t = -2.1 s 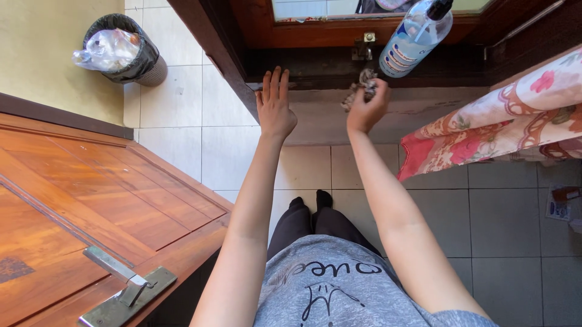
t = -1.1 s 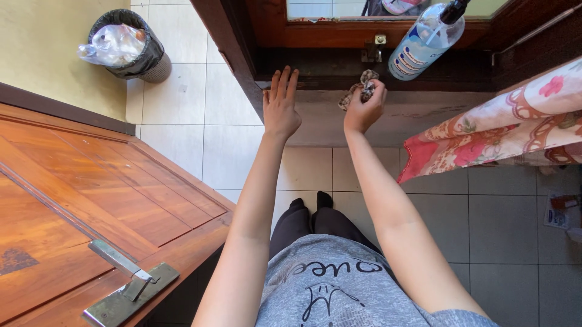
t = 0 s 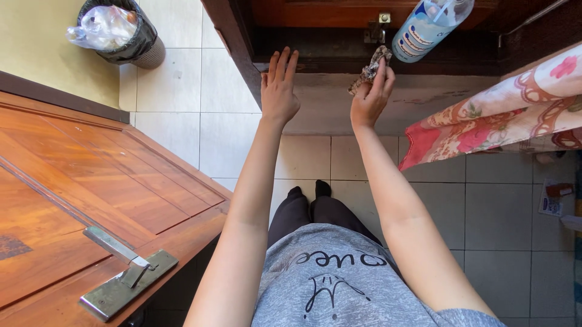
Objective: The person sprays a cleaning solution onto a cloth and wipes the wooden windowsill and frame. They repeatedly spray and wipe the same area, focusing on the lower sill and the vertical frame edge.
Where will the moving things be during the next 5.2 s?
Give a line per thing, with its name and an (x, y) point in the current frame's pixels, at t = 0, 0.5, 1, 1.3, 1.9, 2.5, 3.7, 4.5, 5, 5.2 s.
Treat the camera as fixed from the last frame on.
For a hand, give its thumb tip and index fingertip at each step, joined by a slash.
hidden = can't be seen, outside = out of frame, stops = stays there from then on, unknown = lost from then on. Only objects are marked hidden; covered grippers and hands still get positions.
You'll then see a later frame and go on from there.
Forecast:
crumpled gray-brown patterned cloth: (371, 69) (313, 71) (368, 75) (330, 66) (357, 72) (314, 72) (283, 70) (296, 73) (267, 52) (270, 51)
left hand: (282, 94)/(296, 52) (282, 92)/(294, 52) (278, 95)/(295, 52) (278, 95)/(292, 54) (263, 69)/(248, 57) (249, 46)/(220, 34) (247, 48)/(222, 37) stops
right hand: (372, 84)/(382, 60) (315, 79)/(318, 69) (374, 85)/(377, 71) (327, 74)/(335, 65) (357, 77)/(363, 68) (316, 81)/(320, 68) (288, 78)/(288, 66) (305, 75)/(302, 67) (267, 59)/(261, 42) (264, 62)/(259, 49)

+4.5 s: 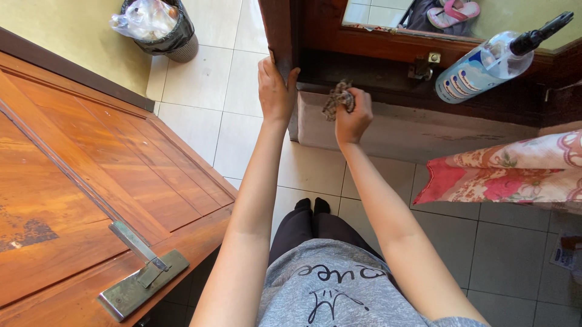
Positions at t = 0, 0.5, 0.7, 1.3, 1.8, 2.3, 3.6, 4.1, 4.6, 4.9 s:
crumpled gray-brown patterned cloth: (338, 98) (315, 75) (317, 74) (351, 72) (315, 70) (361, 71) (381, 75) (334, 70) (387, 77) (391, 76)
right hand: (347, 101)/(345, 93) (312, 81)/(310, 64) (309, 84)/(306, 71) (350, 88)/(347, 62) (305, 80)/(307, 69) (364, 84)/(360, 61) (383, 83)/(378, 63) (329, 82)/(322, 61) (387, 86)/(381, 66) (389, 86)/(387, 64)

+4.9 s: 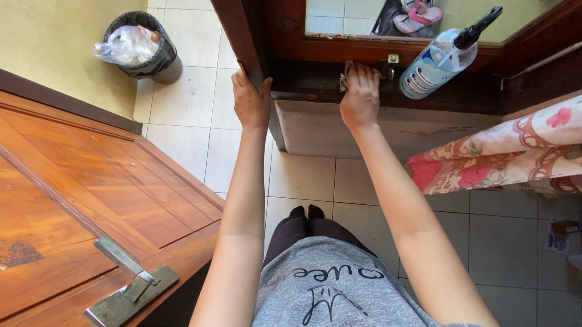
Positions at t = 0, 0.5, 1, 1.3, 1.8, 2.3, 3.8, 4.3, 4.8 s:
crumpled gray-brown patterned cloth: (356, 77) (303, 77) (355, 77) (343, 79) (360, 70) (362, 57) (324, 56) (342, 61) (306, 55)
left hand: (271, 79)/(245, 71) (272, 79)/(245, 71) (272, 78)/(246, 71) (272, 78)/(245, 71) (270, 75)/(237, 62) (265, 68)/(238, 59) (266, 69)/(240, 62) stops
right hand: (355, 87)/(350, 67) (302, 89)/(291, 70) (357, 86)/(349, 67) (342, 87)/(333, 68) (361, 79)/(374, 58) (358, 62)/(373, 52) (328, 63)/(333, 48) (344, 64)/(353, 49) (307, 64)/(310, 47)

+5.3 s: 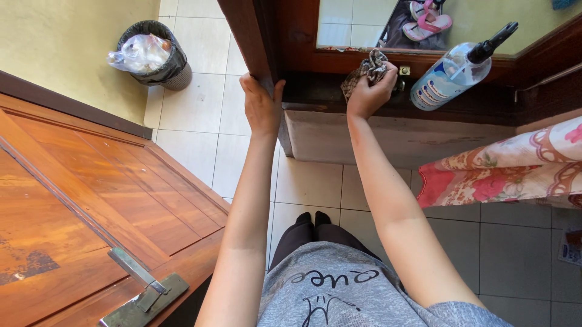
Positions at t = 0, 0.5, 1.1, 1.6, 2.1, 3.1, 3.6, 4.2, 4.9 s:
crumpled gray-brown patterned cloth: (367, 71) (328, 66) (300, 51) (297, 63) (295, 43) (295, 60) (296, 26) (297, 37) (297, 33)
right hand: (369, 78)/(379, 66) (332, 67)/(330, 65) (317, 63)/(304, 45) (304, 65)/(294, 67) (308, 41)/(291, 34) (294, 67)/(290, 66) (293, 40)/(282, 29) (298, 59)/(281, 34) (297, 57)/(282, 31)

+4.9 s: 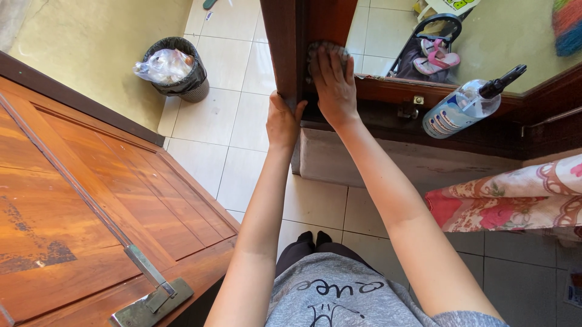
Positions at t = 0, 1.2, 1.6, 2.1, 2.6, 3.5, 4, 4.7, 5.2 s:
crumpled gray-brown patterned cloth: (326, 60) (329, 60) (329, 55) outside (327, 46) outside outside (334, 1) outside
left hand: (304, 102)/(280, 94) (305, 101)/(281, 92) (306, 100)/(279, 87) (306, 61)/(272, 43) (310, 42)/(260, 20) (307, 43)/(262, 24) (306, 44)/(261, 25) (308, 27)/(258, 7) (310, 14)/outside
right hand: (323, 81)/(313, 57) (324, 77)/(312, 54) (320, 73)/(314, 48) (319, 29)/outside (320, 72)/(315, 44) (322, 20)/outside (321, 28)/outside (318, 34)/outside (322, 8)/outside

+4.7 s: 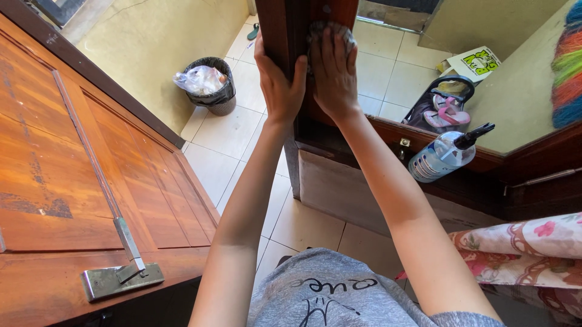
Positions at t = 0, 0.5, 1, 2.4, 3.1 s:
crumpled gray-brown patterned cloth: (330, 43) (334, 12) (314, 16) (336, 2) outside
left hand: (300, 57)/(262, 36) (302, 48)/(262, 24) (302, 49)/(262, 24) (300, 49)/(258, 19) outside
right hand: (316, 66)/(314, 38) (317, 46)/(318, 6) (321, 32)/(323, 2) (309, 39)/outside outside

